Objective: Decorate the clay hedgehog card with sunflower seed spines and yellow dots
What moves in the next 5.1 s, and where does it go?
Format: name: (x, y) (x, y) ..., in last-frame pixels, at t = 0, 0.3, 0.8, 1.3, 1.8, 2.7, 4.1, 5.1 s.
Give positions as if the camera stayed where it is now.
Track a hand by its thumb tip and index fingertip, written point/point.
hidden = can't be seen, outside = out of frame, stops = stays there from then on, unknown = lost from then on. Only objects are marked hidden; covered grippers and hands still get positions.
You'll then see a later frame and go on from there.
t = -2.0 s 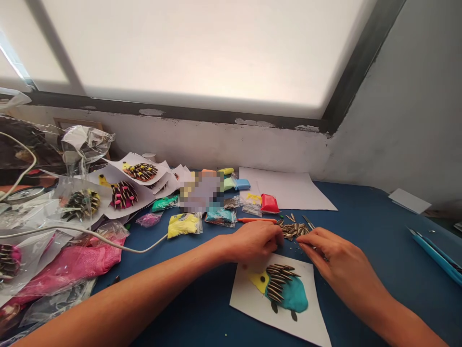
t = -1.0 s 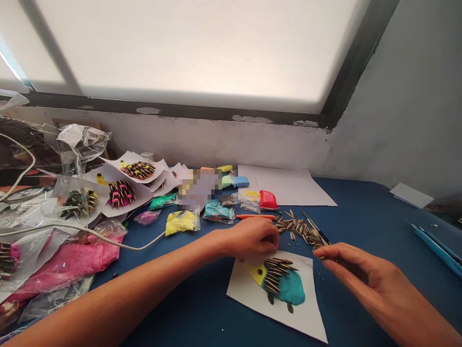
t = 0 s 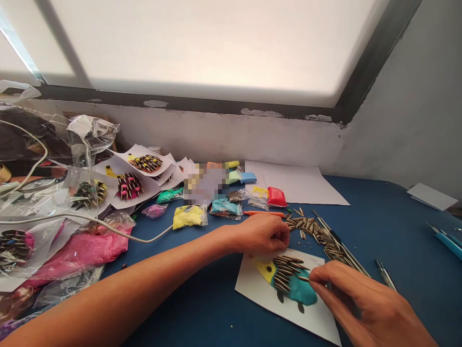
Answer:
striped sunflower seed: (304, 279) (300, 276) (295, 275) (294, 273) (295, 277) (295, 277) hidden hidden
striped sunflower seed: hidden hidden hidden hidden hidden (343, 249) hidden (291, 279)
right hand: (314, 285)/(310, 287) (310, 278)/(307, 284) (306, 278)/(302, 284) (305, 279)/(299, 283) (344, 252)/(338, 254) (342, 249)/(339, 252) unknown

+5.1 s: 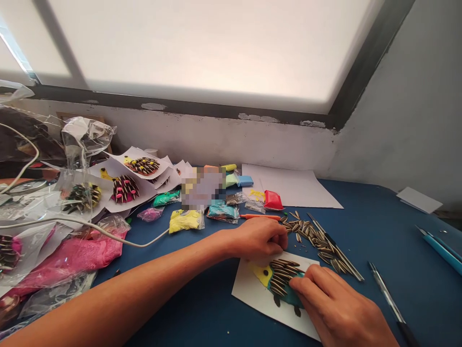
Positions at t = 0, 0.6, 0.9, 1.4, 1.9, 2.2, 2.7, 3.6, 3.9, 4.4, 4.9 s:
striped sunflower seed: hidden hidden hidden hidden (317, 274) (304, 276) (301, 274) (297, 273) (296, 273) (302, 276) hidden
right hand: (306, 289)/(294, 297) (344, 257)/(336, 258) (329, 254)/(324, 258) (328, 247)/(327, 258) (324, 272)/(322, 284) (315, 276)/(307, 282) (312, 278)/(304, 283) (309, 274)/(301, 281) (307, 273)/(299, 283) (344, 253)/(342, 259) (324, 253)/(325, 265)

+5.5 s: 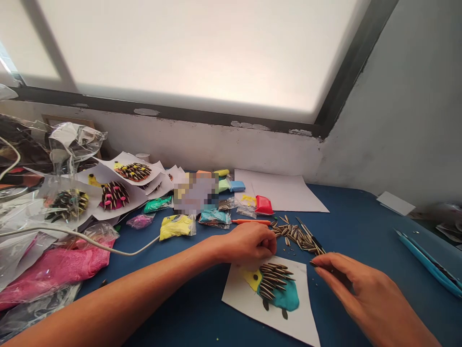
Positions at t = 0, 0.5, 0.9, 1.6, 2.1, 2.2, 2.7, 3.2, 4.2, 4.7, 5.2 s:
striped sunflower seed: (313, 264) (301, 283) (289, 283) (287, 282) (285, 284) (289, 285) hidden hidden hidden hidden hidden
striped sunflower seed: hidden hidden hidden hidden hidden hidden hidden hidden (305, 272) (300, 278) (291, 276)
right hand: (316, 266)/(310, 267) (307, 285)/(299, 289) (300, 285)/(292, 290) (298, 284)/(290, 292) (299, 285)/(294, 298) (307, 278)/(304, 290) (330, 270)/(319, 271) (323, 261)/(315, 265) (314, 273)/(301, 277) (307, 276)/(298, 284) (302, 277)/(292, 285)

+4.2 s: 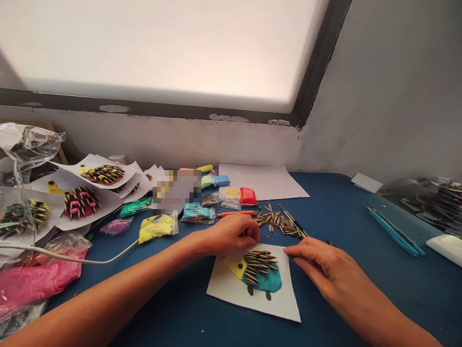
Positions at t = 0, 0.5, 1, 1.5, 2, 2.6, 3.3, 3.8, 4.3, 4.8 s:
striped sunflower seed: (286, 253) (281, 259) (273, 258) (273, 259) (274, 261) hidden hidden hidden hidden hidden
striped sunflower seed: hidden hidden hidden hidden hidden (303, 246) (290, 253) (283, 269) (278, 265) (275, 265)
left hand: (250, 241)/(254, 246) (250, 241)/(255, 245) (250, 240)/(255, 245) (250, 241)/(255, 245) (250, 241)/(256, 244) (252, 240)/(256, 247) (263, 234)/(276, 242) (269, 252)/(280, 263) (272, 263)/(279, 273) (276, 272)/(290, 261)
right hand: (293, 253)/(282, 258) (287, 256)/(280, 264) (282, 257)/(275, 266) (281, 258)/(273, 268) (298, 245)/(289, 247) (308, 246)/(301, 250) (294, 250)/(289, 256) (290, 270)/(288, 280) (287, 267)/(280, 272) (283, 264)/(277, 275)

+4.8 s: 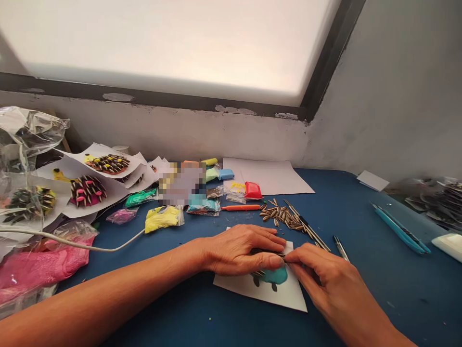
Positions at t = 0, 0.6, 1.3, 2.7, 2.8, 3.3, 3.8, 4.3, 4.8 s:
striped sunflower seed: hidden hidden (317, 243) (284, 266) (283, 267) (279, 261) (276, 261) hidden hidden
left hand: (286, 265)/(299, 255) (283, 256)/(292, 241) (280, 265)/(289, 223) (263, 312)/(289, 244) (263, 313)/(289, 244) (263, 315)/(294, 250) (264, 317)/(295, 251) (263, 315)/(292, 244) (264, 318)/(287, 240)
right hand: (291, 257)/(284, 268) (317, 244)/(311, 249) (321, 247)/(316, 248) (292, 269)/(286, 275) (291, 269)/(284, 273) (288, 262)/(280, 267) (284, 260)/(280, 270) (303, 248)/(301, 256) (308, 227)/(301, 230)

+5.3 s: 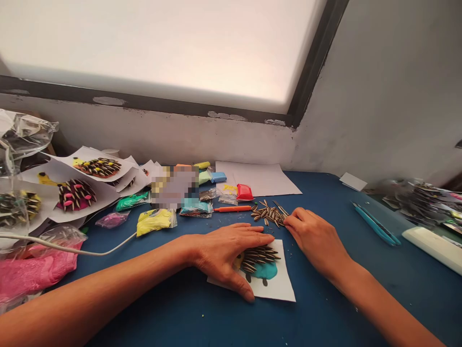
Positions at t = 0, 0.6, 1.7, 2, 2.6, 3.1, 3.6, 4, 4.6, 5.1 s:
striped sunflower seed: (284, 223) (278, 261) (271, 260) (276, 257) hidden hidden hidden hidden hidden hidden
striped sunflower seed: hidden hidden hidden hidden hidden hidden hidden hidden (288, 230) (296, 257)
right hand: (288, 220)/(287, 229) (284, 259)/(284, 274) (278, 256)/(277, 273) (282, 254)/(284, 265) (301, 229)/(294, 227) (299, 231)/(290, 226) (291, 229)/(285, 224) (283, 234)/(283, 232) (294, 230)/(290, 233) (296, 252)/(300, 263)

